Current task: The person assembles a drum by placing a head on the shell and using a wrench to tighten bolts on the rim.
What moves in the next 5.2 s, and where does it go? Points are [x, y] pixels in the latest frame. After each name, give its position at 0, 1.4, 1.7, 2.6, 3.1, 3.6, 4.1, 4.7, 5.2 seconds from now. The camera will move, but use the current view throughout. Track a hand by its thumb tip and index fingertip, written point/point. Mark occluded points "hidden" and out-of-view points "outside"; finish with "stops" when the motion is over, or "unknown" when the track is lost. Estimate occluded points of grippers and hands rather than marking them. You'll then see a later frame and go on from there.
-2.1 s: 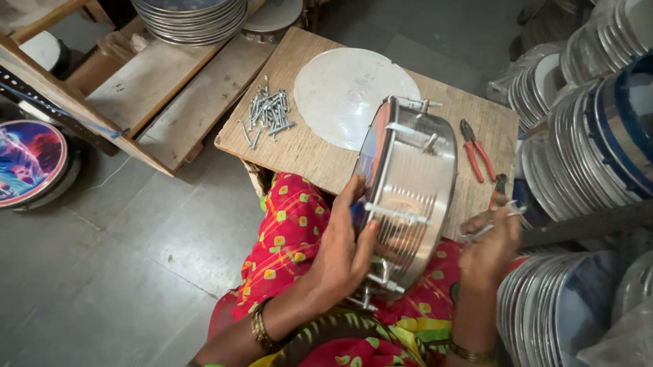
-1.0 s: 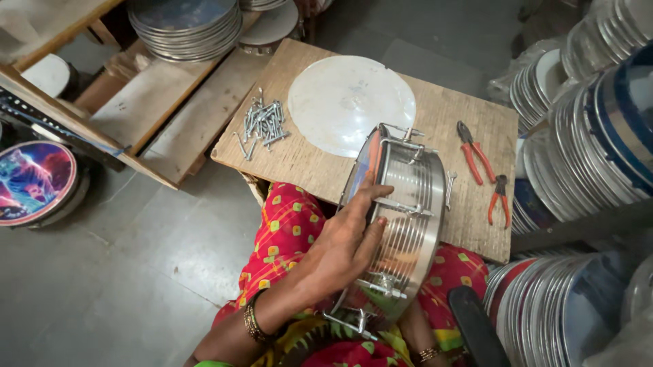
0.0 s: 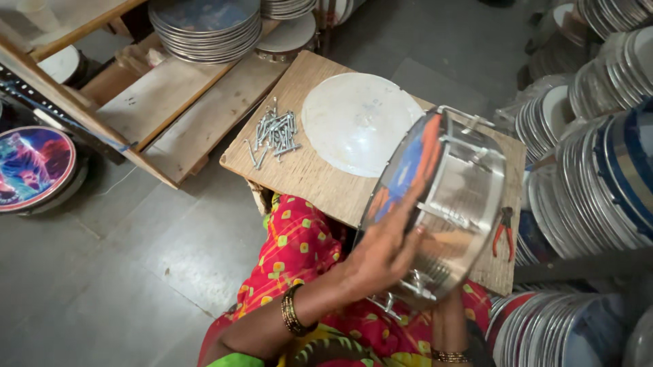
steel drum with printed head: [431, 204] [413, 185] [412, 191] [418, 191] [420, 191] [422, 197] [423, 199] [426, 201] [425, 195]
small steel wrench: hidden [508, 192] [487, 210] [485, 219] [480, 174] [493, 216] [504, 191] [475, 191] [468, 238]
left hand: [422, 226]/[421, 176] [401, 187]/[379, 144] [408, 194]/[385, 150] [406, 206]/[391, 161] [404, 216]/[390, 171] [406, 219]/[393, 176] [402, 221]/[391, 178] [407, 227]/[396, 179] [409, 223]/[397, 177]
right hand: [457, 229]/[443, 219] [514, 187]/[539, 176] [488, 203]/[503, 202] [490, 216]/[509, 214] [490, 141]/[492, 122] [494, 202]/[509, 191] [519, 169]/[536, 150] [482, 156]/[479, 139] [475, 245]/[491, 243]

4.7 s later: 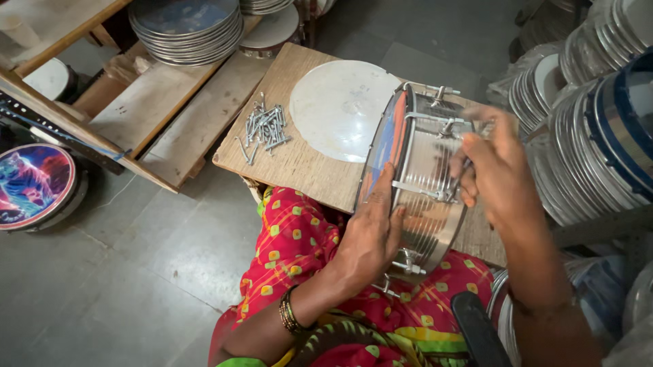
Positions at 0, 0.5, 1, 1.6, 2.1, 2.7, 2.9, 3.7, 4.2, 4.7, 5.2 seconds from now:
small steel wrench: [464, 168] [460, 215] [476, 154] [481, 233] [485, 172] [503, 202] [482, 176] [505, 191] [545, 199] [462, 236] [494, 172]
left hand: [400, 211]/[384, 164] [402, 207]/[385, 162] [401, 214]/[386, 168] [411, 213]/[397, 171] [408, 217]/[395, 172] [402, 216]/[389, 173] [404, 219]/[392, 175] [403, 220]/[388, 174] [400, 213]/[389, 171] [401, 212]/[385, 168] [403, 218]/[390, 172]
right hand: [468, 132]/[464, 116] [467, 222]/[483, 218] [476, 130]/[472, 115] [484, 228]/[501, 230] [494, 137]/[500, 109] [514, 196]/[541, 181] [487, 146]/[493, 120] [501, 174]/[522, 153] [545, 185]/[580, 158] [455, 237]/[474, 255] [502, 146]/[520, 110]

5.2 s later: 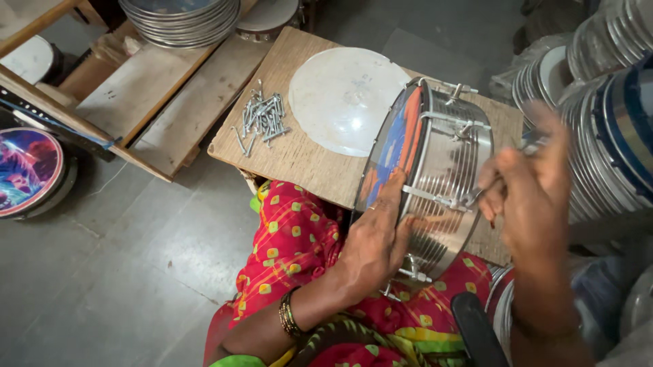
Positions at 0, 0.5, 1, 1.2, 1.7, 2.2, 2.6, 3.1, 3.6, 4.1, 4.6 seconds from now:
steel drum with printed head: [424, 181] [421, 182] [428, 188] [427, 192] [429, 186] [426, 192] [424, 188] [426, 192] [426, 192] [423, 196] [406, 214]
small steel wrench: [500, 175] [482, 250] [495, 182] [557, 217] [529, 227] [566, 218] [522, 234] [502, 194] [525, 235] [491, 201] [457, 239]
left hand: [404, 220]/[392, 172] [408, 216]/[395, 171] [415, 227]/[409, 183] [414, 230]/[405, 184] [415, 228]/[407, 183] [409, 229]/[402, 185] [414, 227]/[406, 182] [412, 231]/[406, 186] [416, 232]/[409, 185] [402, 240]/[395, 195] [400, 202]/[386, 148]
right hand: [511, 149]/[531, 112] [475, 248]/[508, 266] [496, 163]/[497, 124] [575, 208]/outside [526, 212]/[565, 186] [559, 201]/[618, 173] [533, 231]/[593, 223] [509, 169]/[524, 132] [527, 235]/[579, 217] [489, 179]/[500, 149] [458, 227]/[470, 189]

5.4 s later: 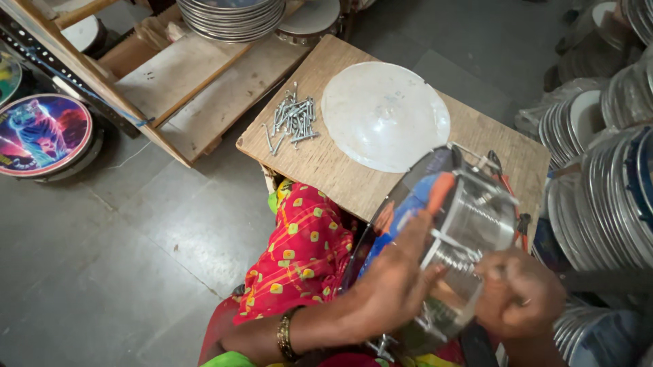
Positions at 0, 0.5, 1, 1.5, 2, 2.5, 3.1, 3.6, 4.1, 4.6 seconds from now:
steel drum with printed head: [431, 250] [438, 247] [433, 240] [429, 236] [430, 248] [433, 241] [430, 245] [429, 238] stops
small steel wrench: [498, 271] [523, 242] [556, 280] [490, 309] [498, 226] [510, 292] [553, 273] [511, 306] [497, 319] [528, 262]
left hand: [436, 269]/[425, 215] [434, 271]/[428, 219] [407, 260]/[397, 210] [411, 277]/[405, 219] [411, 280]/[407, 226] [409, 281]/[406, 225] [405, 277]/[401, 225] [405, 279]/[402, 225] [414, 289]/[409, 225] [413, 290]/[412, 229]
right hand: [500, 258]/[521, 254] [526, 220]/[547, 192] [563, 269]/[607, 263] [482, 313]/[498, 333] [494, 215]/[499, 184] [489, 280]/[499, 278] [555, 260]/[595, 235] [505, 311]/[534, 309] [493, 315]/[493, 319] [542, 249]/[555, 218]

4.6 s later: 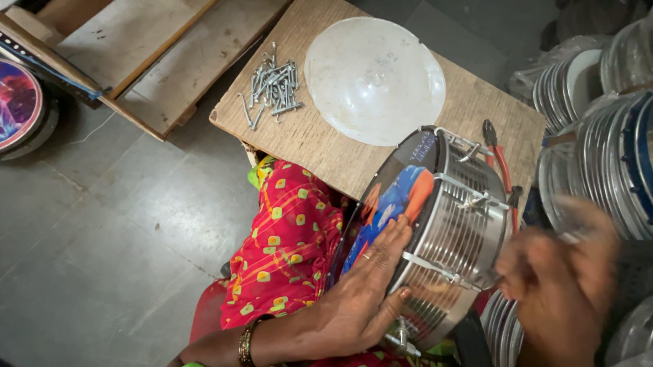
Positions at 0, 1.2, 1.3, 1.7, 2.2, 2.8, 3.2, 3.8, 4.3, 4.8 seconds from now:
steel drum with printed head: [420, 239] [423, 233] [423, 233] [426, 238] [426, 239] [422, 223] [426, 232] [397, 269] [397, 248] [422, 234]
small steel wrench: [525, 260] [503, 316] [510, 312] [516, 246] [460, 322] [491, 306] [519, 251] [587, 283] hidden hidden
left hand: [403, 293]/[402, 227] [400, 287]/[402, 223] [401, 291]/[405, 228] [404, 293]/[409, 231] [402, 295]/[407, 231] [400, 288]/[404, 227] [400, 288]/[404, 226] [354, 290]/[350, 226] [328, 282]/[350, 219] [378, 243]/[381, 203]
right hand: [542, 247]/[556, 213] [498, 320]/[494, 306] [497, 308]/[505, 295] [514, 223]/[531, 191] [459, 334]/[446, 311] [544, 310]/[493, 300] [524, 225]/[540, 199] [631, 262]/[637, 247] [442, 249]/[429, 246] [437, 225]/[427, 222]

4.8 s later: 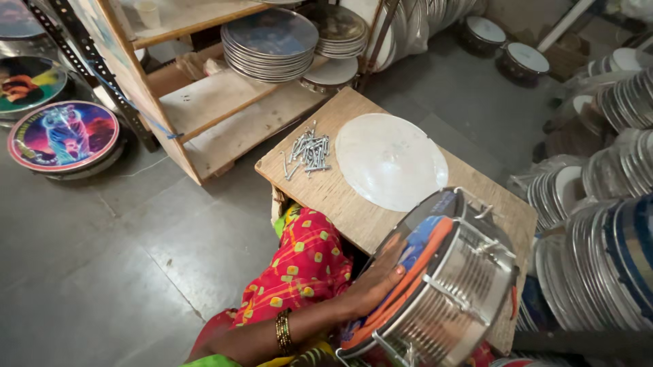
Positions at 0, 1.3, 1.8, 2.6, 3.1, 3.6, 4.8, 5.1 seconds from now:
steel drum with printed head: [433, 280] [447, 244] [458, 238] [461, 223] [464, 220] [463, 235] [448, 232] [438, 231]
small steel wrench: hidden [520, 282] [578, 309] [520, 316] [532, 300] [552, 252] [553, 291] [498, 312]
left hand: [400, 267]/[402, 239] [488, 263]/[488, 242] [481, 259]/[465, 248] [487, 263]/[474, 248] [488, 271]/[476, 251] [487, 266]/[477, 248] [476, 250]/[465, 235] [470, 261]/[459, 247]
right hand: [445, 282]/[435, 279] [498, 262]/[496, 258] [632, 316]/[603, 311] [521, 334]/[541, 346] [525, 311]/[547, 312] [573, 233]/[588, 226] [574, 294]/[571, 290] [503, 306]/[516, 310]

